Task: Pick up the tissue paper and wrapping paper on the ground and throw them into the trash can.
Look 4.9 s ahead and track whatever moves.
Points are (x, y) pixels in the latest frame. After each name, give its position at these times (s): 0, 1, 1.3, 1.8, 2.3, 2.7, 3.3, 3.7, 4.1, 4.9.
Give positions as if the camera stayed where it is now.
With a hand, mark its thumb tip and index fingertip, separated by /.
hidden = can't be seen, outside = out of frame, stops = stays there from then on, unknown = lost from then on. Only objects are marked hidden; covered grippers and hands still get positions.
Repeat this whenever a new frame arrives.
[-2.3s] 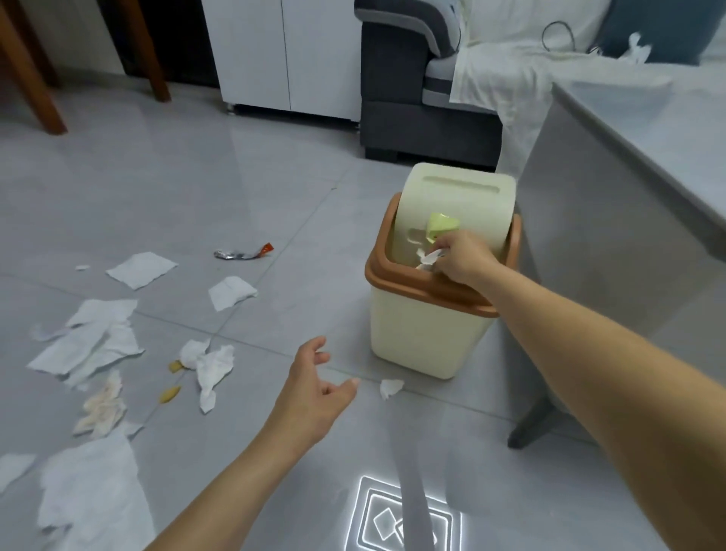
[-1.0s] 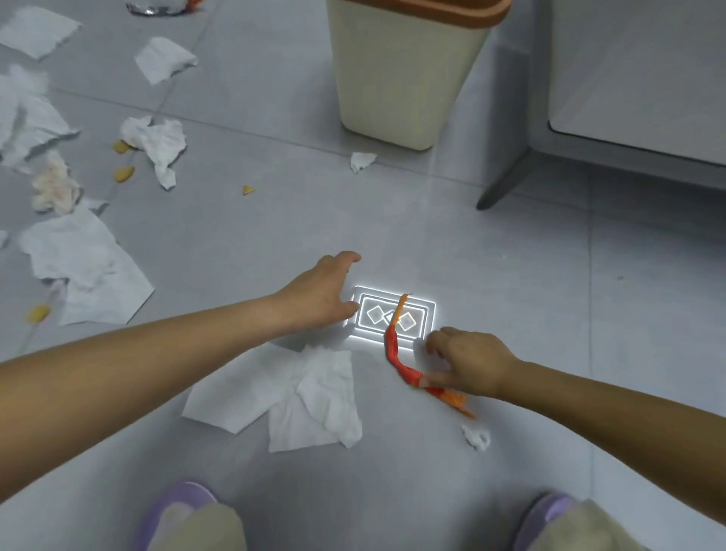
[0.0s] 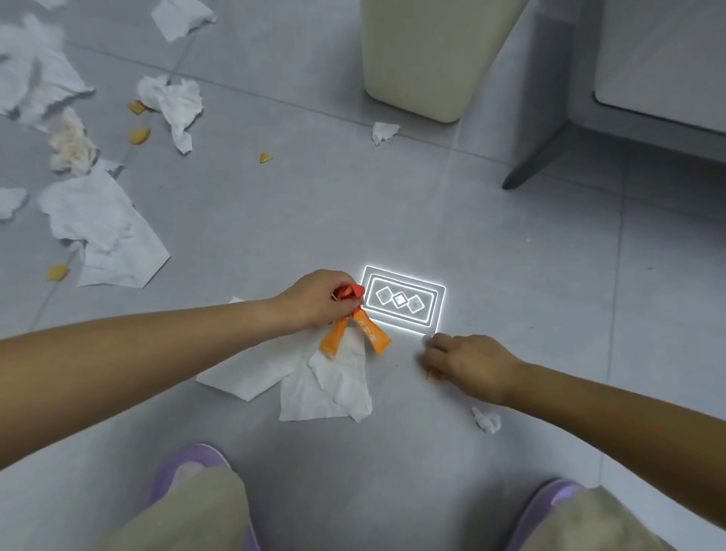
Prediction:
red and orange wrapper: (353, 314) (324, 293) (313, 280) (265, 285) (263, 284) (280, 285) (308, 269) (304, 225) (316, 111) (305, 121)
small tissue ball: (487, 420) (441, 386) (428, 375) hidden hidden hidden hidden hidden hidden hidden
wrinkled white tissue: (328, 381) (328, 381) (328, 381) (318, 381) (337, 296) (326, 270) (340, 250) (369, 209) (402, 100) outside
left hand: (359, 298)/(356, 300) (335, 277)/(329, 275) (325, 264)/(321, 263) (286, 267)/(284, 267) (285, 268)/(283, 266) (303, 256)/(310, 254) (332, 242)/(333, 230) (314, 213)/(316, 211) (319, 114)/(323, 111) (302, 132)/(306, 131)
right hand: (435, 366)/(428, 358) (491, 434)/(456, 406) (426, 370)/(418, 370) (341, 378)/(333, 377) (356, 292)/(345, 277) (324, 270)/(324, 259) (337, 242)/(336, 225) (368, 210)/(367, 199) (414, 90)/(402, 80) outside

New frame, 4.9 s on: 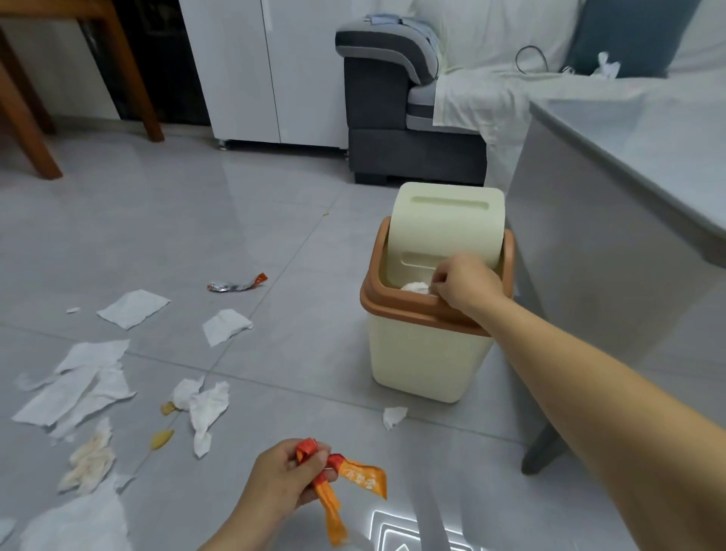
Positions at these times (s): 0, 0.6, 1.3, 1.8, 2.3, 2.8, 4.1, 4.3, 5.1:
cream trash can swing lid: (447, 227) (443, 255) (443, 255) (447, 234) (446, 251) stops
red and orange wrapper: (331, 473) (346, 425) (419, 273) hidden hidden hidden hidden hidden hidden
flat white tissue sheet: outside outside outside outside outside outside outside (348, 525) (440, 270)
small white tissue scrap: (394, 417) (394, 417) (394, 417) (394, 417) (394, 417) (395, 436) hidden hidden hidden
left hand: (323, 455)/(326, 453) (347, 401)/(351, 399) (342, 401)/(337, 389) (320, 429)/(318, 416) (307, 443)/(303, 433) (277, 481)/(273, 471) (336, 536)/(337, 513) (360, 486)/(346, 447) (351, 423)/(342, 391)
right hand: (433, 281)/(435, 287) (359, 405)/(367, 376) (428, 276)/(426, 273) (458, 279)/(457, 284) (400, 408)/(400, 403) (404, 444)/(394, 435) outside/(327, 520) (353, 507)/(347, 473) (436, 263)/(437, 263)

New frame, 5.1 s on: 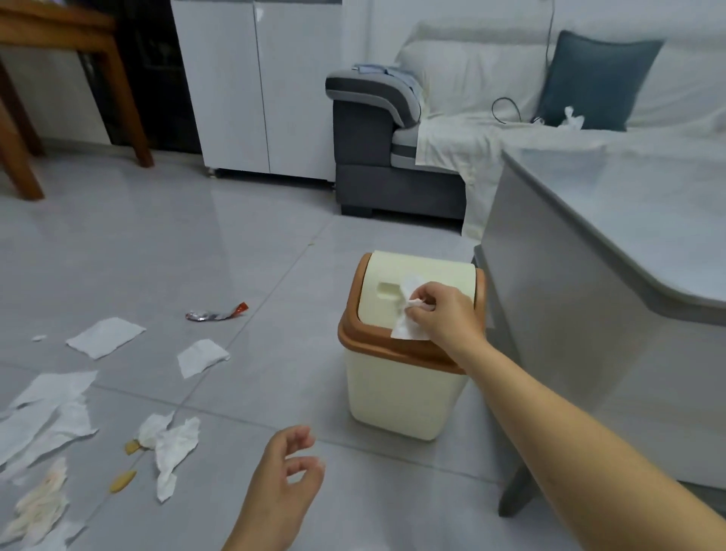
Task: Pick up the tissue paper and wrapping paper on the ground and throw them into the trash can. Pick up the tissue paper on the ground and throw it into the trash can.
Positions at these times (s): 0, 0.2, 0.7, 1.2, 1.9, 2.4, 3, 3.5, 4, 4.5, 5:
cream trash can swing lid: (417, 282) (424, 265) (422, 276) (419, 290) hidden hidden hidden hidden hidden hidden hidden
large white tissue sheet: (57, 538) (57, 538) (57, 538) (57, 538) (57, 538) (57, 538) (57, 538) outside outside outside outside
left hand: (321, 465)/(313, 431) (312, 466)/(305, 432) (309, 473)/(305, 440) (211, 503)/(201, 473) outside outside outside outside outside outside outside/(186, 521)
right hand: (410, 301)/(411, 301) (406, 319)/(404, 322) (397, 322)/(411, 342) (391, 363)/(399, 340) outside outside outside outside outside (125, 483)/(118, 490) (199, 451)/(188, 454)

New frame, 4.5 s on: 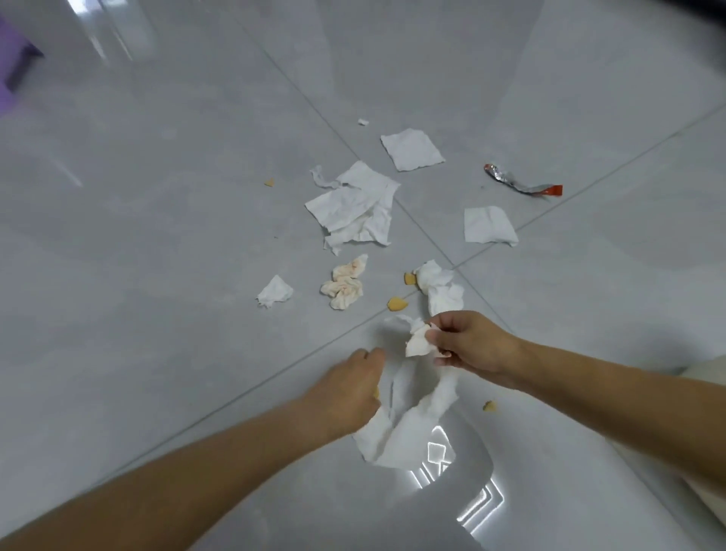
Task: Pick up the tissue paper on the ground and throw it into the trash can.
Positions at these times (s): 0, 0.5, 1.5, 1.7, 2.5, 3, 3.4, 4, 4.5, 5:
large white tissue sheet: (411, 409) (425, 426) (426, 403) (482, 386) outside outside outside hidden hidden hidden
torn white tissue piece: hidden (472, 350) (474, 406) (523, 403) outside hidden hidden hidden hidden hidden
yellow chip piece: (377, 393) hidden hidden hidden outside hidden hidden hidden hidden hidden
left hand: (374, 391)/(379, 360) (420, 415)/(436, 381) (422, 369)/(431, 374) (482, 353)/(495, 358) outside outside outside outside (490, 266)/(494, 253) (350, 285)/(348, 269)
right hand: (424, 332)/(421, 338) (481, 343)/(476, 342) (493, 415)/(489, 406) (527, 418)/(545, 417) outside outside outside outside (636, 319)/(630, 304) (452, 335)/(451, 315)

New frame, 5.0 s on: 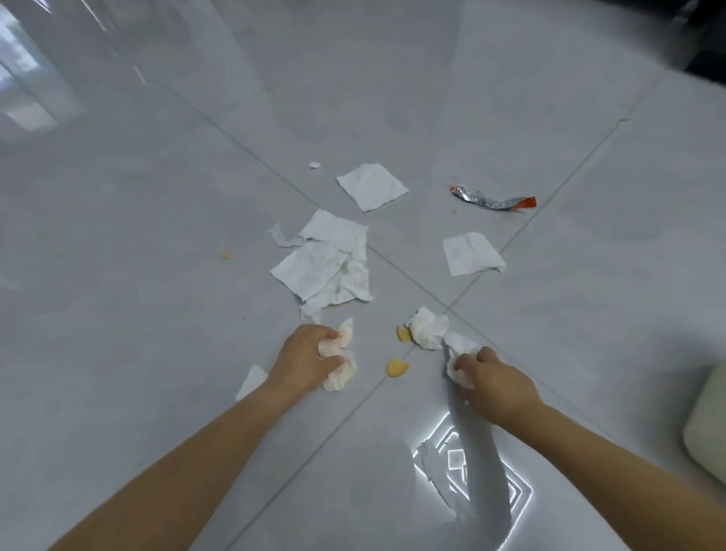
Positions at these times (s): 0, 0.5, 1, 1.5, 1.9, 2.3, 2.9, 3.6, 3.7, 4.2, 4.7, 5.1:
stained crumpled tissue: (338, 356) (342, 352) (273, 368) (281, 386) (349, 363) (460, 475) (409, 381) (585, 325) outside outside outside hidden
twisted white tissue: (451, 344) (424, 313) (416, 318) (394, 347) (416, 374) (464, 376) (461, 370) (625, 350) outside outside outside hidden
oval yellow chip: (397, 367) (397, 367) (397, 367) (397, 370) (398, 373) (445, 376) (447, 379) (462, 382) stops
thin torn tissue strip: (437, 475) (437, 475) (437, 475) (437, 475) (437, 475) (471, 516) hidden hidden hidden hidden hidden hidden
left hand: (341, 359)/(334, 339) (340, 359)/(340, 346) (273, 373)/(270, 357) (274, 394)/(276, 368) (344, 371)/(346, 353) (447, 476)/(455, 450) (396, 387)/(400, 371) (540, 331)/(565, 314) (624, 321)/(670, 302) outside outside outside
right hand: (465, 389)/(458, 363) (432, 317)/(431, 310) (418, 333)/(421, 328) (395, 367)/(392, 346) (400, 370)/(407, 365) (447, 372)/(457, 362) (448, 368)/(455, 357) (609, 362)/(623, 330) outside outside outside outside

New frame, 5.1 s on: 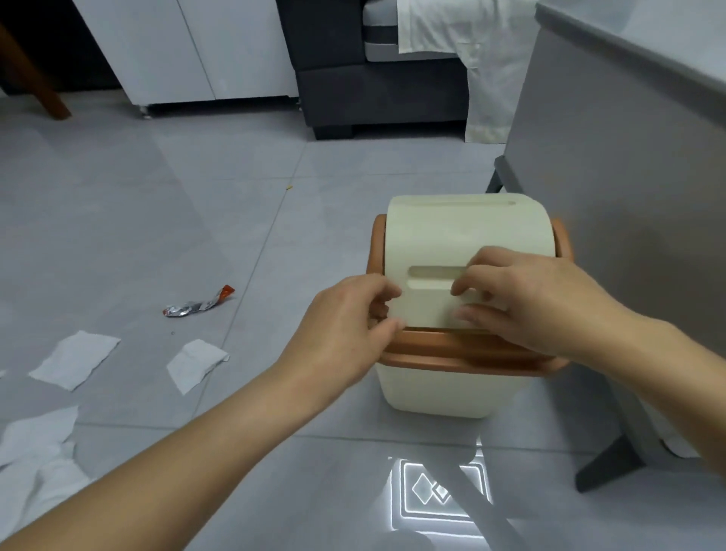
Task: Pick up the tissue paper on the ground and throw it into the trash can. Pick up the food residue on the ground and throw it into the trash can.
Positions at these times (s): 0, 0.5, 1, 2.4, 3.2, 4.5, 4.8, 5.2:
oval yellow chip: (180, 510) (180, 510) (197, 504) (218, 483) (459, 294) hidden hidden hidden
square yellow chip: (166, 497) (166, 497) (166, 497) (203, 473) (437, 279) hidden hidden hidden
left hand: (402, 316)/(405, 290) (115, 425)/(111, 403) outside/(2, 547) (138, 495)/(137, 470) (360, 342)/(365, 295) (125, 429)/(109, 382) outside (53, 501)/(10, 482)
right hand: (456, 308)/(448, 289) (240, 389)/(253, 375) (192, 493)/(210, 467) (211, 466)/(214, 481) (445, 277)/(445, 280) (231, 384)/(268, 383) (134, 469)/(144, 448) (77, 525)/(83, 499)

